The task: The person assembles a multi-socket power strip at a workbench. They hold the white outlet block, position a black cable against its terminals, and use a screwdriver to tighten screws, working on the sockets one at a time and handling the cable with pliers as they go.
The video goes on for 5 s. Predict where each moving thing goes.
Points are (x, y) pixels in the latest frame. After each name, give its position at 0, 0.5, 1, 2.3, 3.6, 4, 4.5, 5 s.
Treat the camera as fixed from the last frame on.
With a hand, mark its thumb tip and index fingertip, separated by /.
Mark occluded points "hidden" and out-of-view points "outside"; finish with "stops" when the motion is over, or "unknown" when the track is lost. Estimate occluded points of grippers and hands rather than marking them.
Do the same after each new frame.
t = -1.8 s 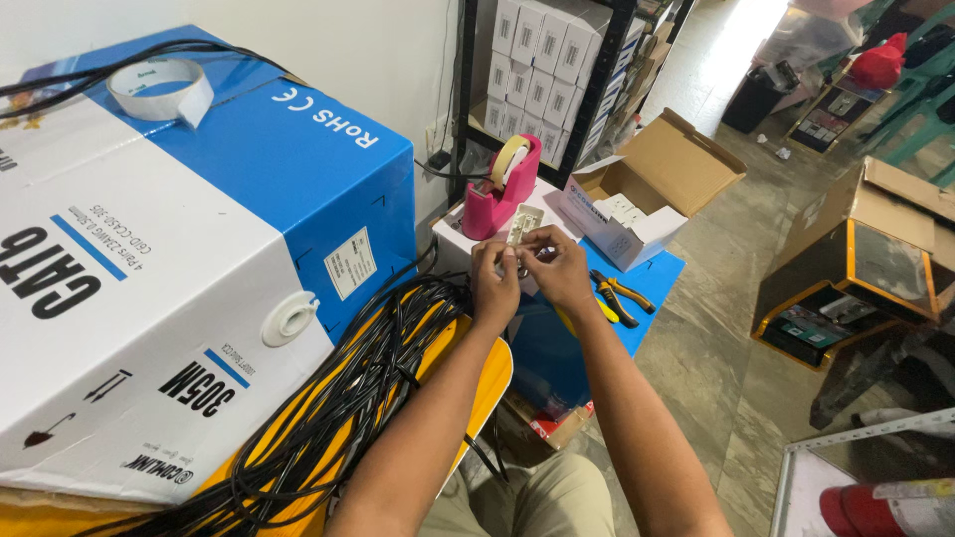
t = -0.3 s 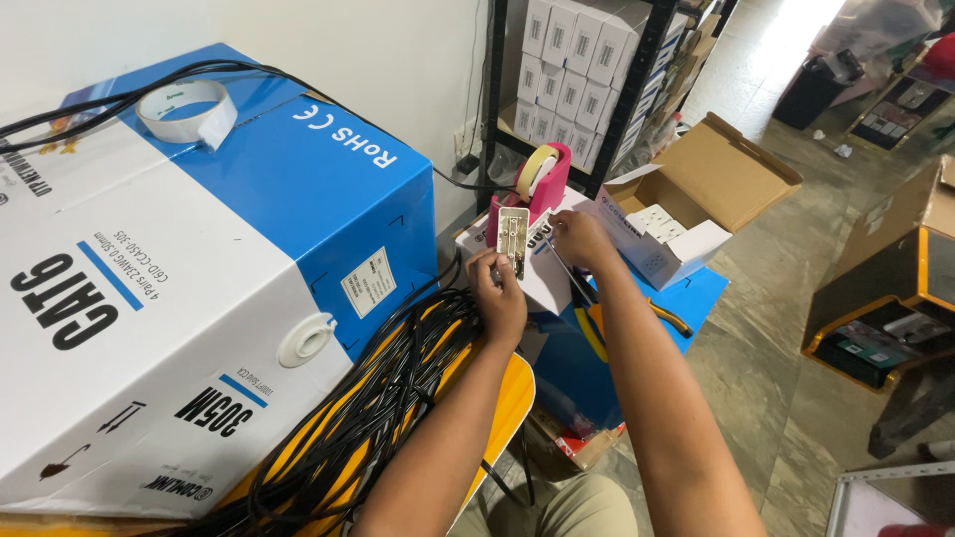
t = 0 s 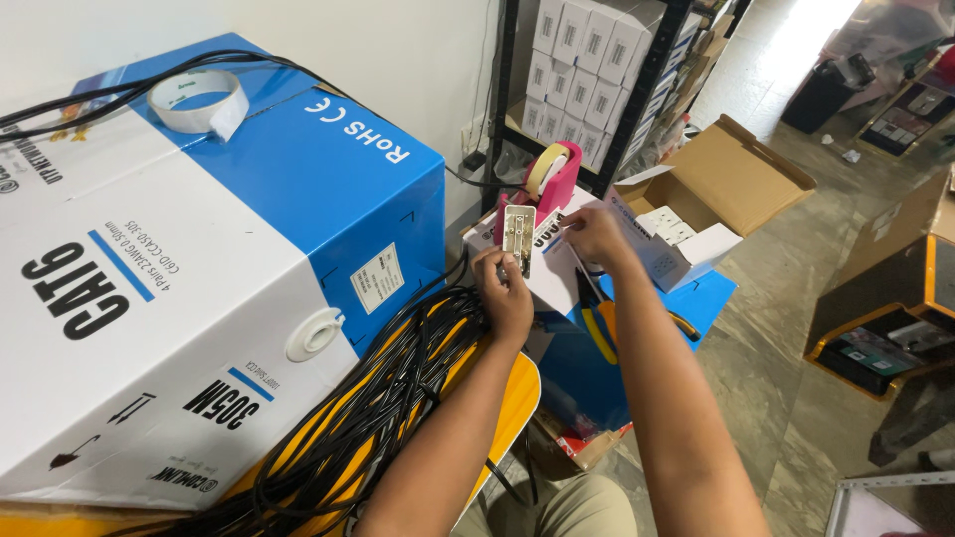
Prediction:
white outlet block: (518, 237) (519, 236) (531, 238) (589, 256) (633, 265) (634, 270) (633, 275) (628, 256)
black cable: (530, 459) (531, 463) (530, 466) (509, 459) hidden hidden hidden hidden
left hand: (510, 258)/(509, 256) (512, 258)/(511, 256) (522, 259)/(520, 257) (568, 274)/(564, 274) (606, 284)/(606, 278) (609, 290)/(610, 283) (611, 300)/(611, 296) (605, 279)/(603, 274)
right hand: (562, 233)/(559, 224) (580, 210)/(574, 211) (553, 225)/(560, 224) (579, 288)/(576, 280) (617, 288)/(620, 283) (648, 275)/(634, 285) (633, 280)/(637, 279) (613, 290)/(620, 289)

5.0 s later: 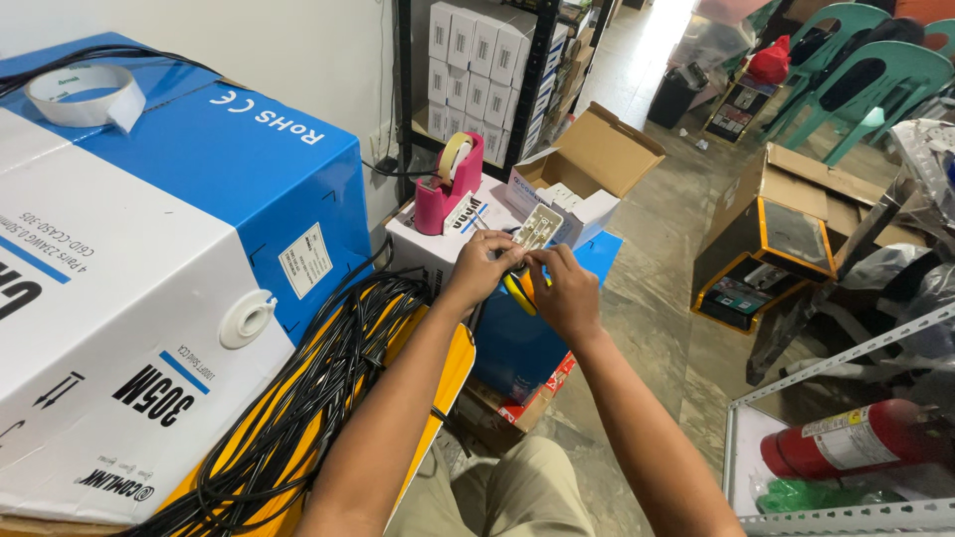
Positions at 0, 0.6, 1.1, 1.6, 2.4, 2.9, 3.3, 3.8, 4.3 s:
white outlet block: (537, 230) (545, 230) (532, 220) (539, 217) (551, 229) (557, 235) (561, 241) stops
left hand: (521, 254)/(519, 251) (524, 252)/(525, 247) (522, 247)/(526, 238) (531, 253)/(530, 243) (537, 260)/(538, 250) (537, 267)/(539, 260) (540, 270)/(543, 264) (542, 274)/(547, 265) (544, 279)/(542, 269)
right hand: (528, 260)/(534, 257) (534, 254)/(531, 261) (545, 246)/(539, 241) (548, 247)/(547, 246) (545, 257)/(546, 254) (549, 264)/(546, 258) (552, 267)/(549, 262) (555, 271)/(552, 267) (553, 272)/(549, 272)

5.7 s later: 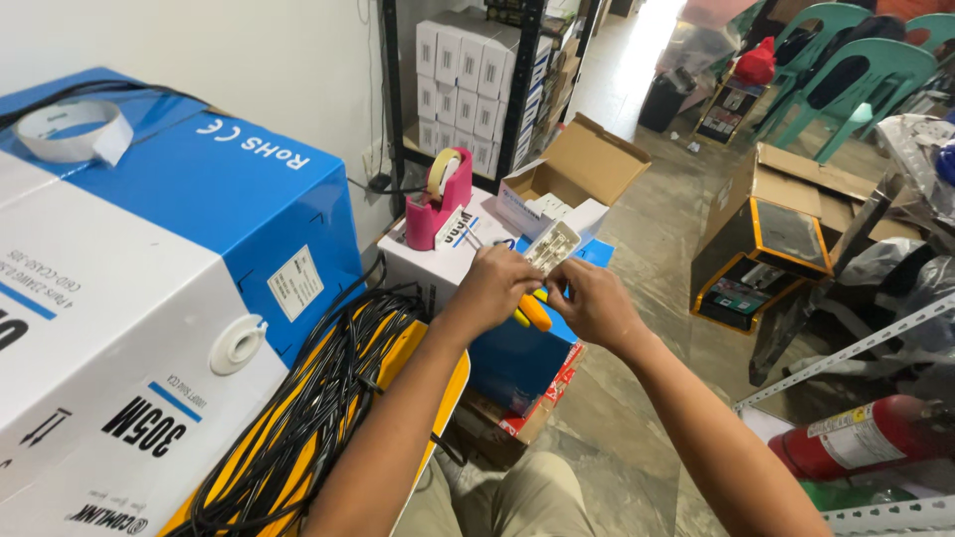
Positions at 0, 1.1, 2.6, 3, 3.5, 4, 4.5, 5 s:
white outlet block: (551, 248) (555, 242) (566, 251) (568, 252) (572, 251) (580, 248) stops
left hand: (537, 286)/(541, 277) (544, 282)/(539, 272) (542, 280)/(540, 269) (542, 282)/(542, 272) (549, 274)/(549, 268) (553, 283)/(554, 269) stops
right hand: (551, 290)/(557, 285) (555, 287)/(560, 279) (561, 292)/(555, 275) (556, 301)/(561, 285) (569, 275)/(563, 283) (572, 276)/(575, 268) (573, 276)/(573, 277) (592, 269)/(592, 256)

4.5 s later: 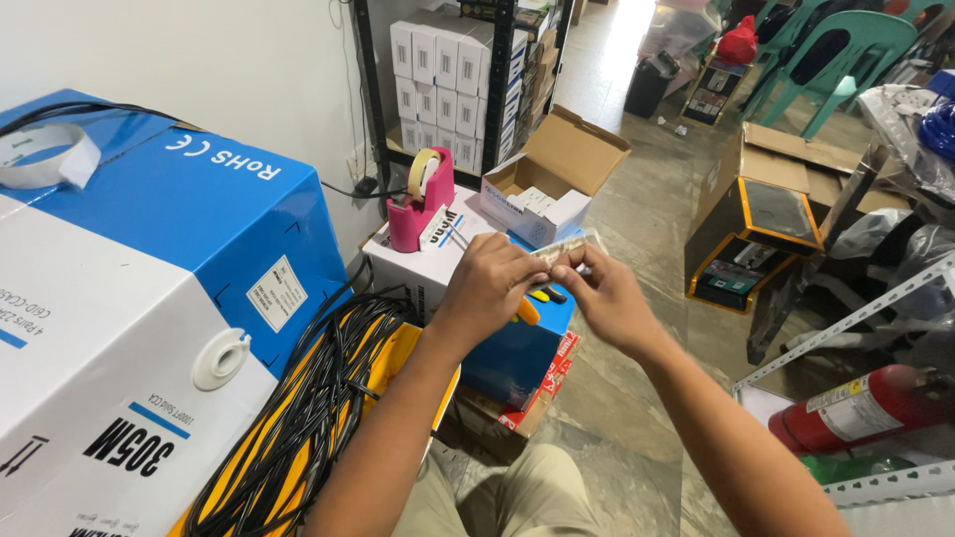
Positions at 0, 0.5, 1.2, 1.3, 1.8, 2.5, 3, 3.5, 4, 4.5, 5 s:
white outlet block: (566, 249) (564, 246) (563, 251) (562, 254) (551, 275) (559, 256) (566, 243) (564, 231) (571, 232) stops
left hand: (541, 279)/(541, 269) (542, 277)/(541, 265) (531, 277)/(546, 269) (526, 273)/(542, 263) (540, 280)/(545, 272) (543, 275)/(542, 266) (544, 269)/(539, 261) (540, 261)/(543, 246) (538, 259)/(536, 237) stops
right hand: (558, 270)/(558, 271) (577, 262)/(576, 249) (553, 271)/(554, 276) (566, 268)/(565, 261) (562, 297)/(562, 279) (559, 273)/(563, 267) (581, 250)/(573, 265) (583, 250)/(606, 215) (581, 248)/(616, 218) (585, 251)/(624, 221) (583, 253)/(626, 219)

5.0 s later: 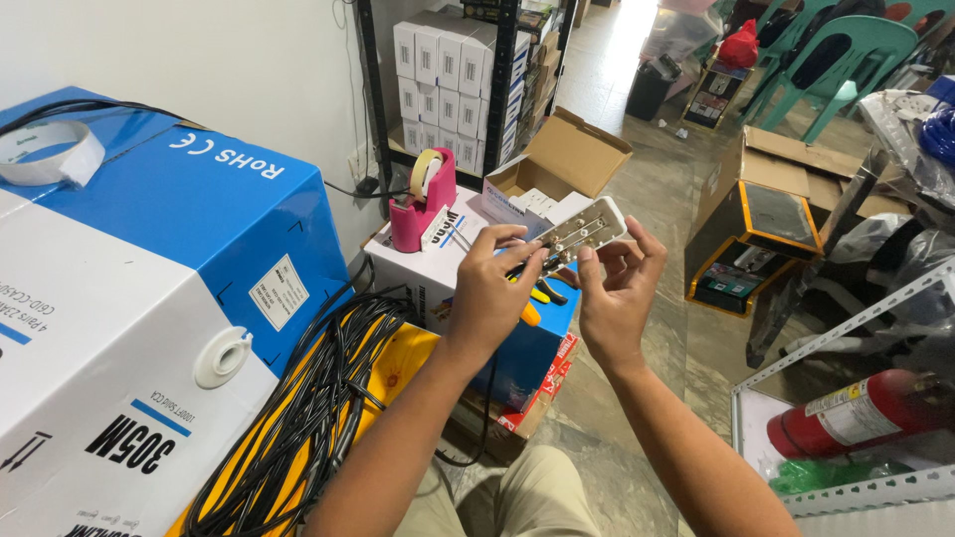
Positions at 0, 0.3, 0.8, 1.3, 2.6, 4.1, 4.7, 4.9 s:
white outlet block: (579, 234) (577, 238) (579, 240) (561, 222) (576, 232) stops
black cable: (489, 385) (485, 388) (489, 374) (503, 368) (507, 369) (494, 374) (481, 382) (480, 382)
left hand: (542, 256)/(539, 240) (539, 256)/(534, 246) (540, 256)/(520, 246) (537, 254)/(536, 232) (544, 280)/(545, 231) (544, 266)/(536, 251) stops
right hand: (584, 254)/(627, 221) (581, 257)/(625, 224) (581, 261)/(626, 224) (537, 270)/(588, 208) (557, 268)/(554, 248) (576, 257)/(630, 234) (567, 263)/(559, 253) (560, 261)/(563, 255)

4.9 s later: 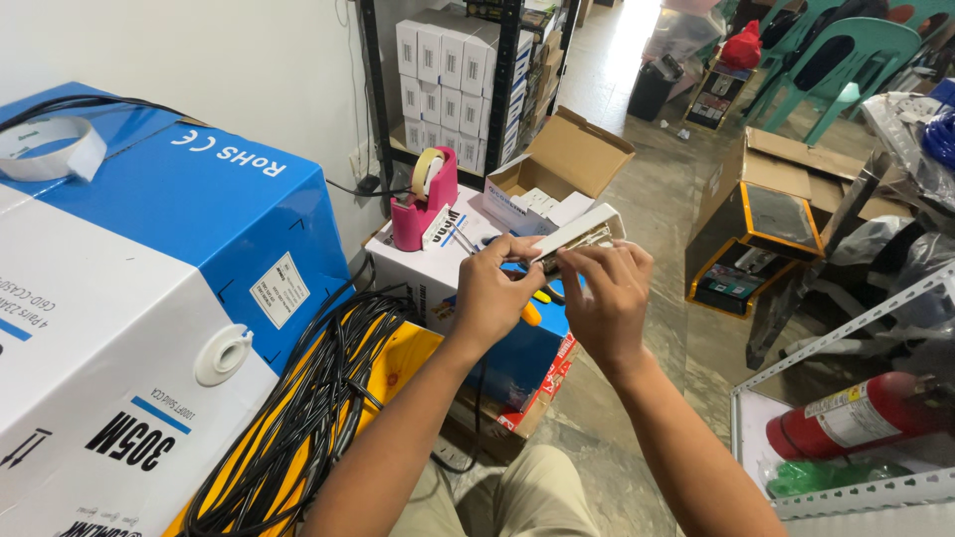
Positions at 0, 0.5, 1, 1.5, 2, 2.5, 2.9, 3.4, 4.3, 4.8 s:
white outlet block: (579, 236) (582, 234) (584, 239) (577, 238) (573, 244) (499, 222) (478, 229) (461, 219) (455, 212) (452, 213)
black cable: (480, 382) (497, 371) (503, 371) (502, 370) (499, 371) (470, 362) (468, 369) (464, 363) stops
orange-handled screwdriver: (528, 312) (528, 312) (528, 312) (528, 312) (528, 312) (528, 312) (502, 281) (541, 281) (525, 296) (525, 295)
left hand: (545, 268)/(539, 252) (547, 269)/(534, 247) (542, 268)/(535, 248) (539, 257)/(531, 249) (543, 260)/(526, 259) (486, 243)/(485, 225) (468, 250)/(463, 232) (454, 239)/(447, 221) (451, 237)/(441, 218) (450, 237)/(439, 216)
right hand: (561, 261)/(565, 255) (567, 258)/(579, 237) (573, 257)/(579, 238) (587, 246)/(619, 209) (581, 253)/(611, 212) (534, 281)/(539, 275) (510, 304)/(526, 298) (555, 306)/(565, 295) (546, 332)/(548, 312) (552, 328)/(552, 310)

